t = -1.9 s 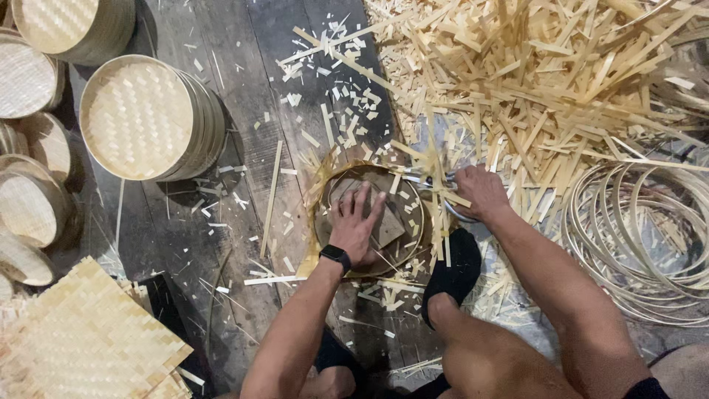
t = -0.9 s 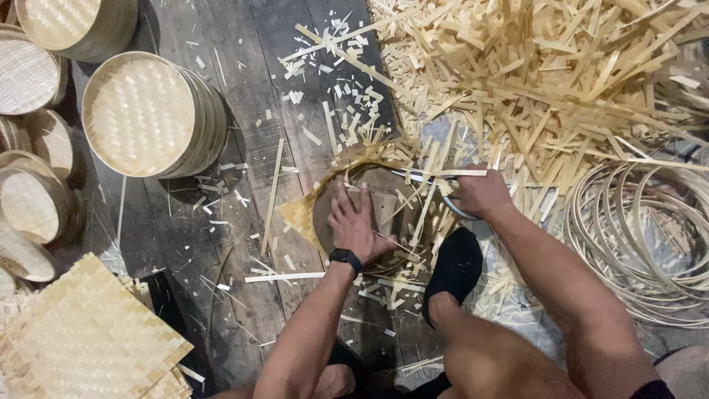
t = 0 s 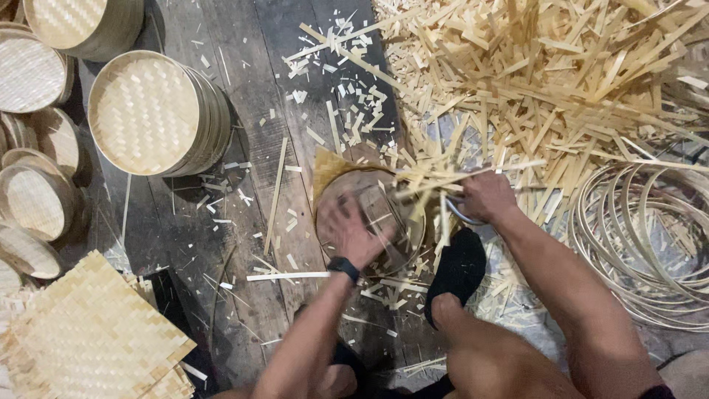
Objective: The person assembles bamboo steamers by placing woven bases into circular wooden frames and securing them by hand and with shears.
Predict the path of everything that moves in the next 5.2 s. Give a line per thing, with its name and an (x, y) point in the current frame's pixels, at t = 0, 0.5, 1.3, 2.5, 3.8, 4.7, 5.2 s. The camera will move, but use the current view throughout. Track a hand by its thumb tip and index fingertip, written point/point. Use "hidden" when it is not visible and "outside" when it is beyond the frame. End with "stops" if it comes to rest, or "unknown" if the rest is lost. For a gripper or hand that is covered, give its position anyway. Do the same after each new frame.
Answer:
metal shears: (445, 191) (442, 190) hidden (429, 182) (516, 151) stops
round woven bamboo tray: (370, 219) (372, 221) (374, 224) (370, 224) (379, 223) (383, 224) (382, 228)
left hand: (396, 227)/(343, 188) (402, 238)/(366, 188) (395, 254)/(385, 194) (407, 251)/(376, 192) (361, 170)/(355, 167) (331, 194)/(326, 197) (331, 214)/(327, 215)
right hand: (450, 200)/(474, 199) (459, 197)/(471, 195) (449, 177)/(451, 177) (453, 184)/(460, 186) (449, 208)/(450, 206) (430, 218)/(437, 215) (430, 220)/(433, 220)

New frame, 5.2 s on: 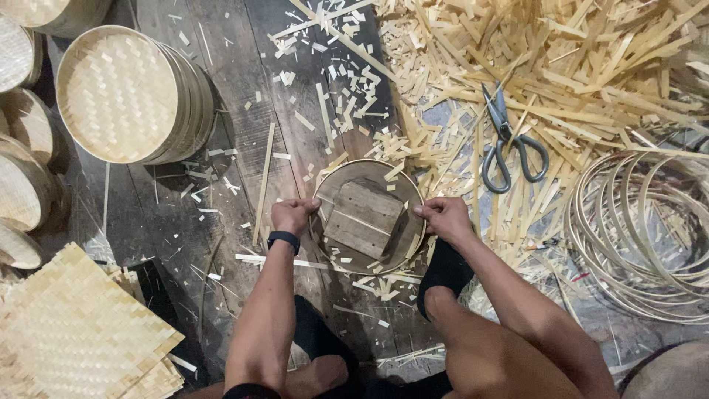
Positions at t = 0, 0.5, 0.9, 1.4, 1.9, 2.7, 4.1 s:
round wooden mold with block handle: (367, 216) (368, 206) (373, 202) (368, 201) (371, 187) (425, 219) (371, 183)
round woven bamboo tray: (369, 216) (365, 210) (365, 208) (359, 210) (330, 193) (294, 190) outside
left hand: (317, 202)/(313, 203) (344, 246)/(346, 246) (352, 249)/(352, 252) (357, 251)/(351, 247) (326, 222)/(316, 188) (233, 208)/(254, 197) (319, 196)/(326, 199)
right hand: (417, 208)/(420, 208) (419, 214)/(421, 221) (420, 217)/(420, 219) (411, 216)/(425, 210) (354, 209)/(405, 153) (468, 218)/(432, 209) (424, 181)/(395, 179)

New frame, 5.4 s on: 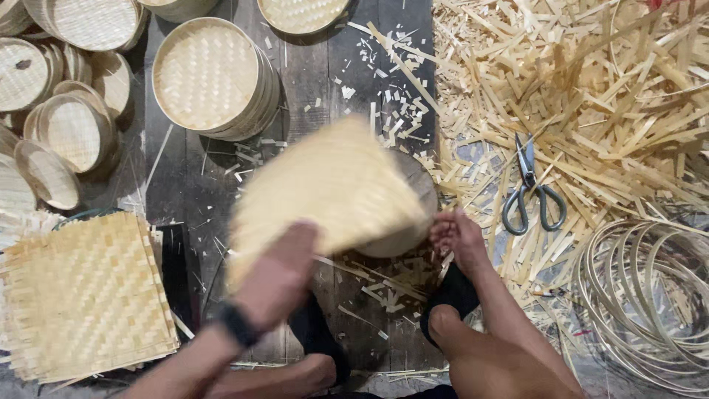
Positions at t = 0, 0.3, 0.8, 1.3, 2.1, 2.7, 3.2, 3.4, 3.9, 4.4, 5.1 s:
square woven bamboo mat: (327, 202) (389, 202) (389, 200) (390, 193) (394, 182) (410, 171) stops
thin bamboo hoop: hidden hidden hidden hidden outside (492, 183) (457, 259) (441, 279) (472, 323) (425, 226) (408, 187)
left hand: (292, 258)/(313, 231) (369, 269)/(376, 246) (334, 210)/(329, 208) (371, 231)/(403, 203) (395, 248)/(405, 201) (364, 162)/(388, 180) (377, 193)/(387, 217) (389, 194)/(417, 226) (383, 188)/(406, 242) (335, 160)/(381, 172) (319, 137)/(323, 162)
right hand: (459, 207)/(437, 217) (441, 208)/(442, 204) (440, 201)/(444, 196) (442, 198)/(452, 196) outside (645, 145)/(609, 148) (507, 167)/(517, 188) (426, 250)/(437, 187) (405, 248)/(446, 235) (485, 153)/(493, 145) (523, 150)/(498, 192)

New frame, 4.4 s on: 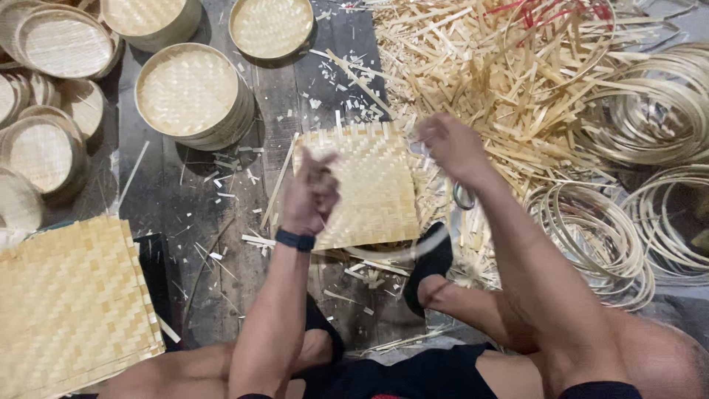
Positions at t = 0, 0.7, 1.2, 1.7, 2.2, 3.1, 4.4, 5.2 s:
thin bamboo hoop: (379, 202) (360, 174) (353, 161) (352, 171) (354, 187) (355, 189) (358, 193) (358, 195)
left hand: (298, 152)/(337, 160) (280, 140)/(285, 161) (266, 141)/(273, 162) (289, 166)/(287, 172) (306, 193)/(299, 189) (309, 193)/(304, 191) (350, 138)/(349, 139) (354, 138)/(352, 142)
right hand: (414, 135)/(419, 134) (440, 134)/(429, 168) (435, 134)/(439, 172) (407, 159)/(409, 156) (401, 174)/(405, 168) (402, 179)/(406, 175) (358, 237)/(342, 197) (365, 146)/(367, 133)

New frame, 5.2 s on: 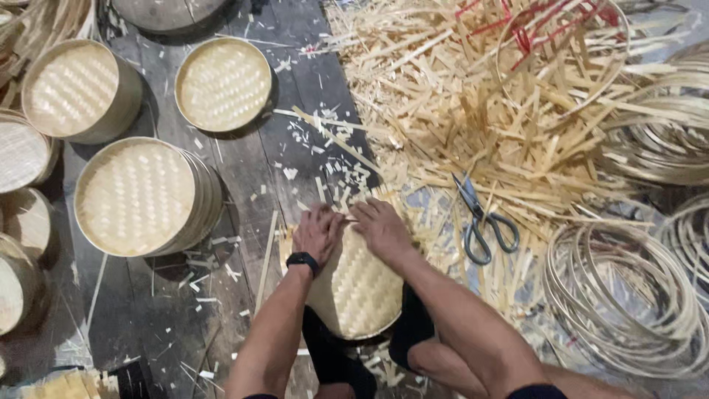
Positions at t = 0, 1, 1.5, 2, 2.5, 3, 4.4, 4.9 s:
metal shears: (480, 217) (480, 217) (480, 217) (480, 217) (480, 217) (480, 217) (480, 217) (462, 230)
square woven bamboo mat: (354, 272) (350, 274) (358, 285) (360, 292) (359, 285) (349, 268) (353, 282) (348, 287)
thin bamboo hoop: (354, 278) (350, 276) (358, 285) (360, 292) (359, 285) (349, 269) hidden hidden
left hand: (339, 218)/(339, 218) (340, 211)/(330, 228) (304, 233)/(304, 232) (303, 246)/(308, 257) (296, 252)/(306, 269) (284, 283)/(288, 289) (312, 275)/(282, 269) (381, 311)/(341, 258)
right hand: (353, 227)/(353, 210) (373, 215)/(378, 232) (311, 233)/(324, 230) (312, 243)/(338, 240) (320, 233)/(336, 234) (486, 206)/(504, 203) (418, 257)/(414, 253) (465, 262)/(486, 243)

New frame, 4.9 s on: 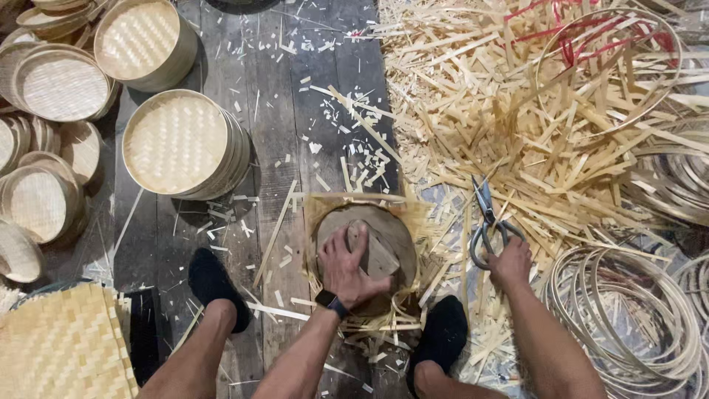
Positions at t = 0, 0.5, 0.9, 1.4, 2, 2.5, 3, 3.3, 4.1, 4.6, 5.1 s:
metal shears: (490, 222) (483, 262) (480, 266) (415, 233) (422, 232) (422, 237) (413, 234) (420, 237) (429, 238) (437, 250) (430, 245)
round wooden mold with block handle: (367, 248) (366, 251) (367, 257) (361, 249) (364, 251) (362, 260) (363, 261) (359, 261) (362, 266) (358, 265) (356, 264)
square woven bamboo mat: (367, 253) (369, 250) (371, 255) (361, 246) (370, 254) (366, 261) (364, 265) (360, 266) (362, 266) (356, 265) (354, 265)
left hand: (394, 281)/(364, 223) (382, 288)/(378, 230) (385, 291)/(381, 233) (385, 263)/(342, 222) (386, 281)/(359, 225) (380, 293)/(369, 227) (367, 294)/(371, 231) (390, 258)/(329, 232) (380, 296)/(367, 240) (384, 274)/(351, 227) (385, 279)/(358, 228)
right hand: (487, 256)/(513, 240) (470, 279)/(484, 288) (470, 281)/(484, 281) (422, 243)/(438, 216) (438, 245)/(452, 235) (436, 248)/(447, 238) (439, 247)/(441, 228) (437, 249)/(445, 234) (444, 249)/(453, 249) (441, 251)/(441, 241) (446, 245)/(450, 251)

